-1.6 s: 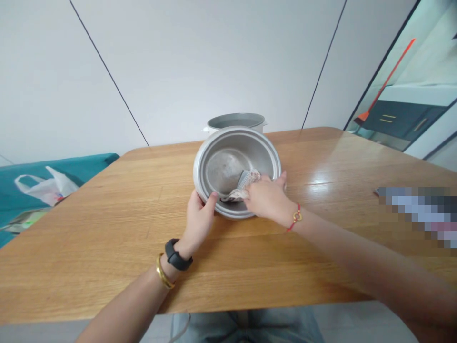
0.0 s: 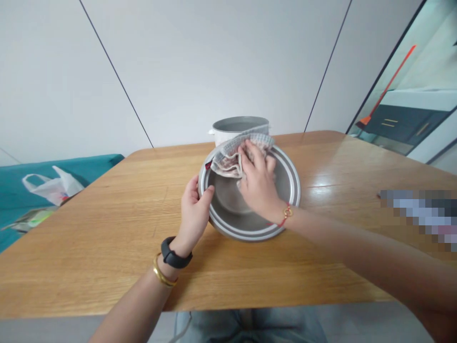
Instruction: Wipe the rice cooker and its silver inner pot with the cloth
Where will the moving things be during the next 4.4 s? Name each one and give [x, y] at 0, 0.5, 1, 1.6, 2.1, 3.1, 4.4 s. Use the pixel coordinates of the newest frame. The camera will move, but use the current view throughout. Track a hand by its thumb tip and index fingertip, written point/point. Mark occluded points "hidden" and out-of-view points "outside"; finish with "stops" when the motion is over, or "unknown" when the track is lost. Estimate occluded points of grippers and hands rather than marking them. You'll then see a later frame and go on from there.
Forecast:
silver inner pot: [249, 188] [243, 185] [237, 185] [234, 192] [236, 189] [249, 183] [232, 209]
checked cloth: [234, 155] [223, 193] [223, 211] [267, 182] [291, 178] [266, 126] [224, 156]
left hand: [216, 185]/[210, 174] [209, 181]/[206, 173] [205, 181]/[202, 174] [202, 180]/[195, 167] [216, 195]/[208, 179] [218, 191]/[212, 208] [208, 186]/[212, 174]
right hand: [244, 177]/[236, 151] [220, 198]/[209, 195] [230, 216]/[227, 220] [283, 195]/[261, 181] [286, 176]/[287, 168] [269, 138]/[263, 142] [242, 172]/[217, 162]

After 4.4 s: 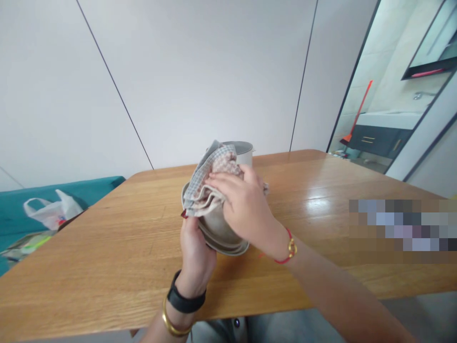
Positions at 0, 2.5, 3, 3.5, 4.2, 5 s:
silver inner pot: [218, 221] [295, 165] [289, 165] stops
white rice cooker: [241, 153] [241, 153] [232, 162] [220, 169] [210, 192] [206, 189]
checked cloth: [211, 178] [269, 231] [269, 231] [269, 225] [225, 231] [243, 165]
left hand: [198, 203]/[202, 192] [213, 178]/[215, 181] [218, 144]/[213, 150] [203, 165]/[199, 162] [208, 187]/[208, 171] [199, 182]/[199, 164]
right hand: [222, 190]/[204, 183] [308, 161]/[306, 162] [290, 172]/[309, 167] [271, 219]/[258, 204] [209, 210]/[210, 219] [234, 179]/[229, 183]

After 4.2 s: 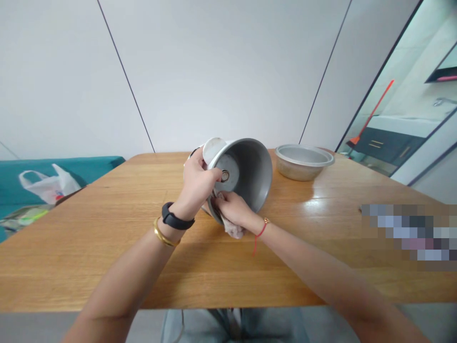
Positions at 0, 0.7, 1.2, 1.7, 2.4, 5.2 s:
white rice cooker: [236, 178] [228, 176] [233, 176] [224, 177] [223, 172] [227, 173]
checked cloth: [230, 222] [256, 155] [217, 185] [248, 163] [259, 155] [243, 186]
left hand: [218, 175]/[220, 157] [209, 168]/[210, 148] [217, 160]/[209, 147] [208, 161]/[199, 145] [205, 168]/[197, 141] [213, 164]/[205, 166]
right hand: [214, 199]/[214, 208] [243, 170]/[237, 174] [207, 163]/[202, 169] [252, 146]/[250, 146] [258, 158]/[254, 141] [242, 200]/[230, 187]

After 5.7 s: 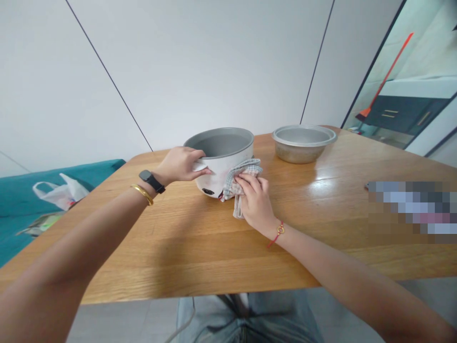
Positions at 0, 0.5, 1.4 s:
white rice cooker: [221, 162] [223, 163] [207, 176]
checked cloth: [241, 183] [237, 136] [229, 126]
left hand: [211, 173]/[204, 162] [215, 147]/[206, 152] [169, 155]/[160, 172]
right hand: [243, 192]/[232, 179] [236, 156]/[229, 140] [236, 144]/[217, 134]

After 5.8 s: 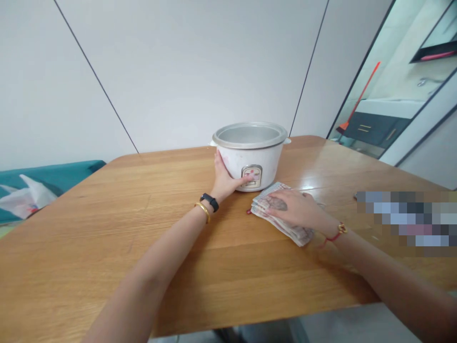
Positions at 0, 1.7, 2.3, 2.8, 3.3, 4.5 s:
silver inner pot: [250, 136] [285, 121] stops
white rice cooker: [250, 158] [283, 140] stops
checked cloth: [283, 212] [286, 185] [289, 183] stops
right hand: [268, 208]/[269, 198] [282, 182]/[277, 183] [281, 182]/[280, 181] [295, 179]/[294, 178] [332, 178]/[330, 180] [333, 183]/[331, 188]

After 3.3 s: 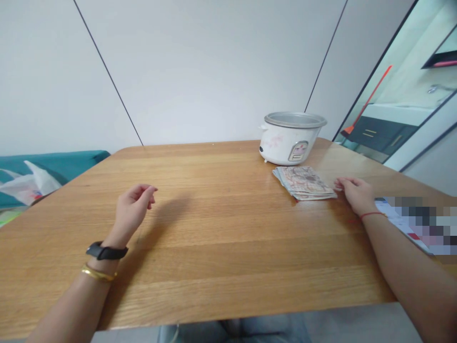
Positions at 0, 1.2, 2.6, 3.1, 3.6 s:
left hand: [156, 189]/[156, 194] [157, 191]/[157, 195] [149, 185]/[149, 188] [140, 189]/[140, 190] [144, 191]/[145, 193]
right hand: [337, 181]/[335, 182] [338, 186]/[336, 190] [316, 182]/[315, 183] [308, 182]/[307, 183] [299, 185]/[300, 183]

